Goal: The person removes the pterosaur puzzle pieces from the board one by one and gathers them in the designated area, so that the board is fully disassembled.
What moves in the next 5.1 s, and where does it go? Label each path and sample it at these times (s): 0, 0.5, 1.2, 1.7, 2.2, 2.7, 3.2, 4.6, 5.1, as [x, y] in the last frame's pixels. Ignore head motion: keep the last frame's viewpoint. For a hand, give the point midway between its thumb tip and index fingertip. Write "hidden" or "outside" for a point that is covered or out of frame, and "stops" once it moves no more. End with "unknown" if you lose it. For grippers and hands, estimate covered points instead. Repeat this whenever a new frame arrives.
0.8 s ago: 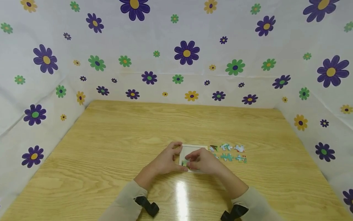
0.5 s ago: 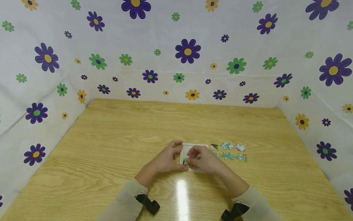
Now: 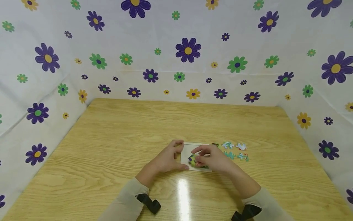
green puzzle piece with dark purple patch: [193, 160] [211, 160] [215, 166] hidden hidden hidden [216, 165] stops
light green puzzle piece with pale blue patch: [195, 165] [195, 165] [195, 165] [195, 165] [195, 163] [201, 163] [219, 159] hidden hidden
right hand: [195, 154] [211, 158] [216, 164] [203, 160] [199, 162] [206, 160] [223, 158] [216, 156] [205, 162]

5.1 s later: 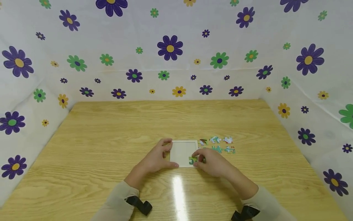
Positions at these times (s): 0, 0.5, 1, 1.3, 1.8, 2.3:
green puzzle piece with dark green leaves: [193, 160] [194, 159] [199, 159] [208, 158] [226, 157] [230, 159]
right hand: [193, 159] [193, 159] [202, 154] [210, 153] [226, 154] [230, 157]

